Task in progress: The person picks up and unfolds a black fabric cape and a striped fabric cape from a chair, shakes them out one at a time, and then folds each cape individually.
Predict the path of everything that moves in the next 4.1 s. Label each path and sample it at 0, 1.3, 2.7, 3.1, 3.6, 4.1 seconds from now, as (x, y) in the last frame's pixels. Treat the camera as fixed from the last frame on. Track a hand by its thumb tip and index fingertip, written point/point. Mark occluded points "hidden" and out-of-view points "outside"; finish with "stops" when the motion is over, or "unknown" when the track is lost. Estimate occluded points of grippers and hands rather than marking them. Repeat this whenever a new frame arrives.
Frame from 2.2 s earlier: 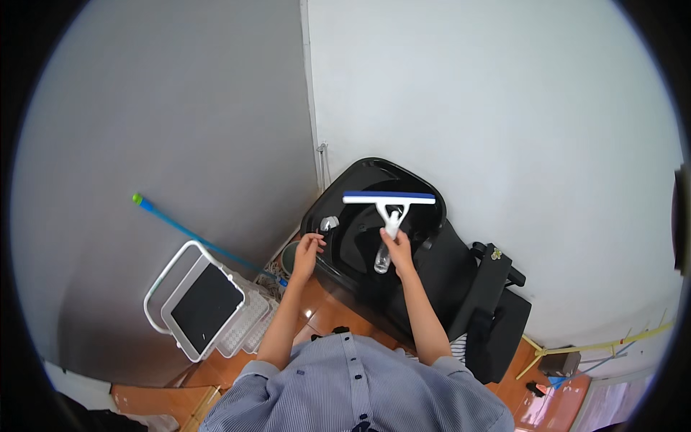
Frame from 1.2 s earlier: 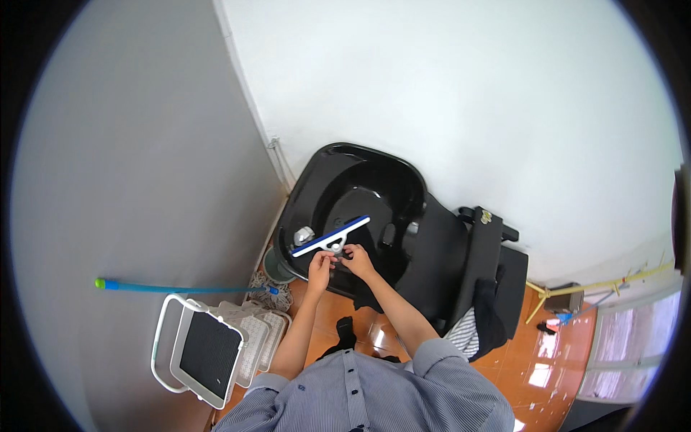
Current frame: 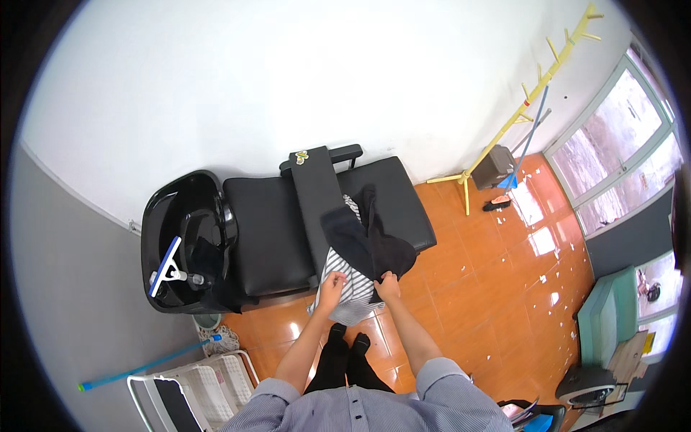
black fabric cape: (391, 251) (465, 261) (513, 283) (506, 285) (489, 320) (486, 338)
left hand: (342, 278)/(344, 277) (453, 240)/(451, 226) (432, 194)/(418, 187) (459, 190)/(461, 198) (509, 286)/(510, 284) (511, 308)/(512, 305)
right hand: (376, 281)/(384, 277) (546, 266)/(544, 252) (613, 326)/(610, 324) (591, 323)/(583, 316) (519, 307)/(520, 300) (510, 339)/(519, 329)

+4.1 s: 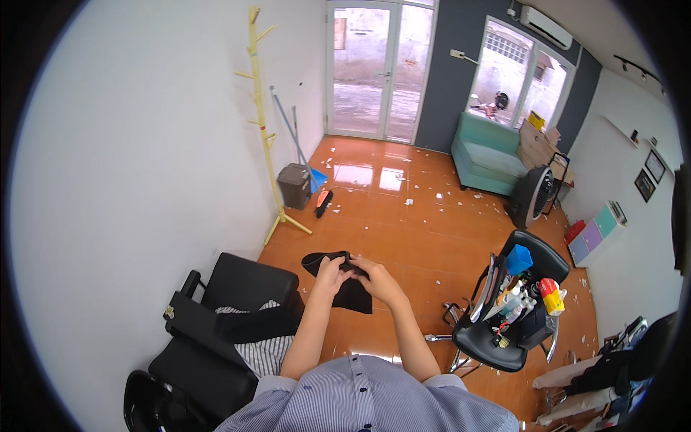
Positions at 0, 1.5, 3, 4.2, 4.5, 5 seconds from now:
black fabric cape: (348, 288) (448, 239) (391, 200) (369, 149) (355, 125) (314, 124)
left hand: (343, 256)/(343, 254) (399, 198)/(405, 191) (366, 225)/(377, 236) (337, 143)/(344, 143) (328, 125)/(334, 125) (294, 133)/(300, 130)
right hand: (357, 272)/(354, 261) (515, 235)/(510, 223) (422, 178)/(405, 171) (398, 138)/(394, 133) (381, 114)/(376, 110) (328, 106)/(322, 106)

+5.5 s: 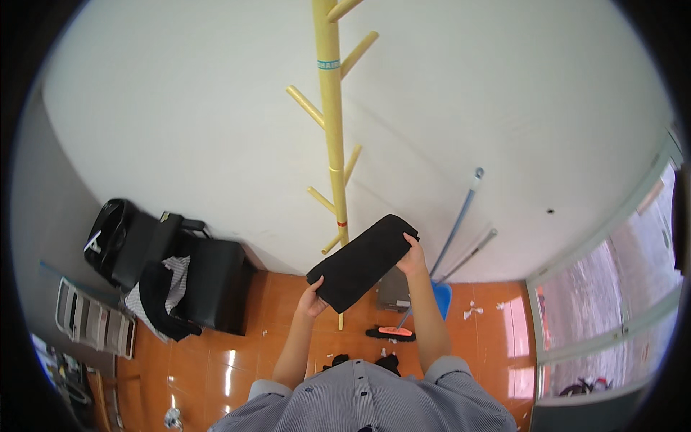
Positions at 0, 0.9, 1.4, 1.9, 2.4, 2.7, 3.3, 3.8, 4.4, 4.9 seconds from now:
black fabric cape: (157, 298) (157, 298) (157, 298) (157, 298) (157, 298) (157, 298) (157, 298) (157, 298) (154, 288) (128, 320)
left hand: (322, 277)/(332, 274) (330, 286)/(329, 287) (279, 352)/(276, 345) outside outside outside (138, 356)/(139, 354) (150, 318)/(149, 315) (152, 307)/(151, 305) (123, 316)/(119, 310)
right hand: (404, 234)/(395, 228) (376, 230)/(377, 232) (308, 270)/(298, 270) (226, 413)/(226, 420) (179, 415)/(180, 421) (136, 369)/(136, 374) (146, 303)/(145, 306) (164, 296)/(174, 288) (164, 301)/(165, 297) (134, 306)/(137, 297)

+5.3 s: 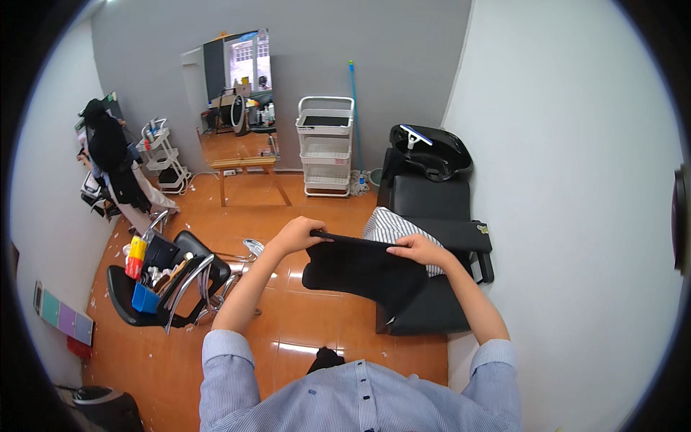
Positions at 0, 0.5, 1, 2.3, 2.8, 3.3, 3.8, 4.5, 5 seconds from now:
black fabric cape: (364, 268) (334, 254) (306, 278) (282, 303) (299, 277) (285, 274) (292, 280) (309, 270) (374, 253)
left hand: (326, 239)/(323, 234) (231, 239)/(231, 236) (191, 245)/(199, 244) (265, 297)/(258, 289) (243, 272)/(239, 264) (211, 243)/(218, 231) (243, 261)/(251, 257) (279, 274)/(280, 268) (338, 285)/(336, 280)
right hand: (392, 251)/(401, 257) (439, 239)/(448, 234) (437, 239)/(424, 243) (286, 271)/(286, 268) (346, 244)/(348, 238) (368, 253)/(357, 252) (338, 268)/(328, 262) (329, 257)/(325, 250) (416, 257)/(401, 237)

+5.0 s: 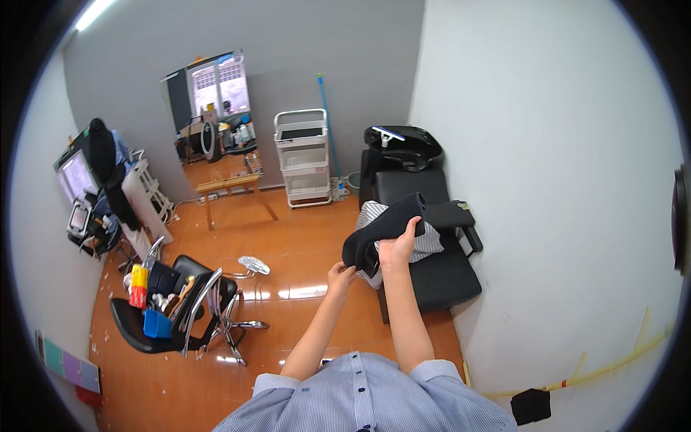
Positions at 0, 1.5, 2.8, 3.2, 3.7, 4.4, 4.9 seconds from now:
black fabric cape: (381, 229) (538, 394) stops
striped fabric cape: (407, 240) (407, 240) (407, 240) (407, 240) (407, 240) (407, 240) (391, 234)
left hand: (353, 265)/(350, 262) (532, 358)/(532, 368) (531, 359)/(530, 356) (460, 304)/(464, 305) (336, 262)/(341, 262) (359, 229)/(361, 229) (378, 225)/(375, 220)
right hand: (422, 217)/(404, 206) (559, 429)/(564, 413) (543, 399)/(552, 407) (502, 336)/(516, 331) (407, 276)/(412, 268) (410, 227)/(411, 225) (406, 224)/(409, 222)

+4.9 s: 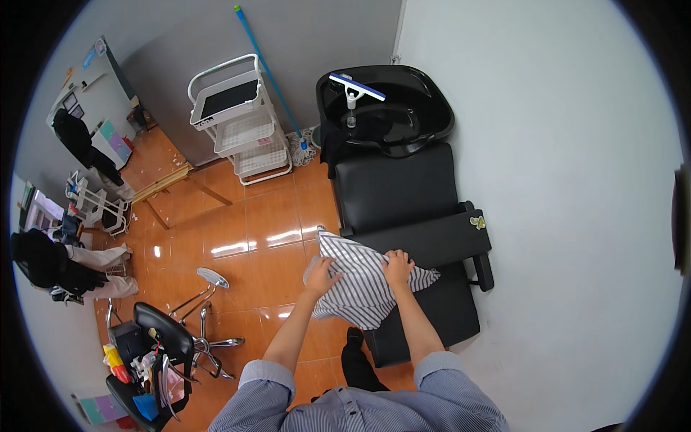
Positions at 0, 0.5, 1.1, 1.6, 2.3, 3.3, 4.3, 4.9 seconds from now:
striped fabric cape: (361, 281) (352, 298) (311, 390) outside (271, 417) outside (281, 428) (280, 426)
left hand: (338, 273)/(334, 262) (322, 301)/(321, 297) (257, 370)/(256, 367) (204, 398)/(220, 395) (167, 391)/(156, 361) (273, 430)/(251, 425) (185, 377)/(178, 367) (165, 399)/(169, 390)
right hand: (384, 262)/(389, 256) (377, 288)/(381, 287) (336, 390)/(343, 381) outside (320, 390)/(321, 382) (278, 428)/(287, 416) outside (345, 400)/(335, 385)

